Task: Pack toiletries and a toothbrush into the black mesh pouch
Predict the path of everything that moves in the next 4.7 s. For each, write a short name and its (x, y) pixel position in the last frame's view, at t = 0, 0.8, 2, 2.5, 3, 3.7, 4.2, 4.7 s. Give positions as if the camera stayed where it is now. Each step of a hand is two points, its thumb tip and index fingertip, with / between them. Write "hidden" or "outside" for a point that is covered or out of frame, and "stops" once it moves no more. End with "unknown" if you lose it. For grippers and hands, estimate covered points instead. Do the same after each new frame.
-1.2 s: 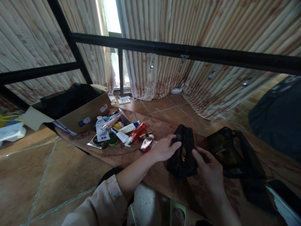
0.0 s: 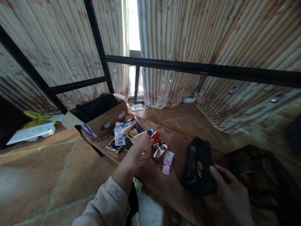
blue toothbrush: hidden hidden (196, 150) (201, 153) (199, 156) (204, 165) (200, 167) (199, 174)
left hand: (153, 139)/(149, 140) (149, 133)/(147, 132) (192, 135)/(192, 133) (199, 139)/(199, 138) (199, 143)/(202, 143) (198, 155)/(208, 152) (199, 156)/(205, 154) (204, 157)/(203, 152)
right hand: (210, 167)/(211, 167) (209, 166)/(210, 166) (212, 164)/(211, 161) (211, 168)/(212, 161) (213, 169)/(213, 161) (216, 170)/(215, 162) (219, 170)/(217, 162) (214, 168)/(214, 162)

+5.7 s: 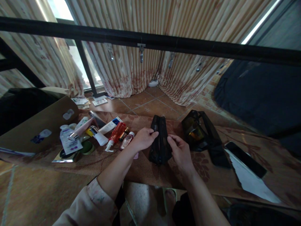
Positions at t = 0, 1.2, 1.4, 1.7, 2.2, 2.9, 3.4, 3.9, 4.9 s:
left hand: (158, 133)/(154, 141) (158, 129)/(154, 140) (159, 131)/(156, 139) (154, 133)/(154, 140) (151, 136)/(150, 141) unknown
right hand: (167, 136)/(166, 136) (168, 152)/(165, 134) (164, 151)/(166, 134) (166, 144)/(172, 133) (166, 147)/(177, 135) (163, 147)/(173, 136) (169, 143)/(176, 135) (170, 142)/(171, 137) (168, 143)/(170, 137)

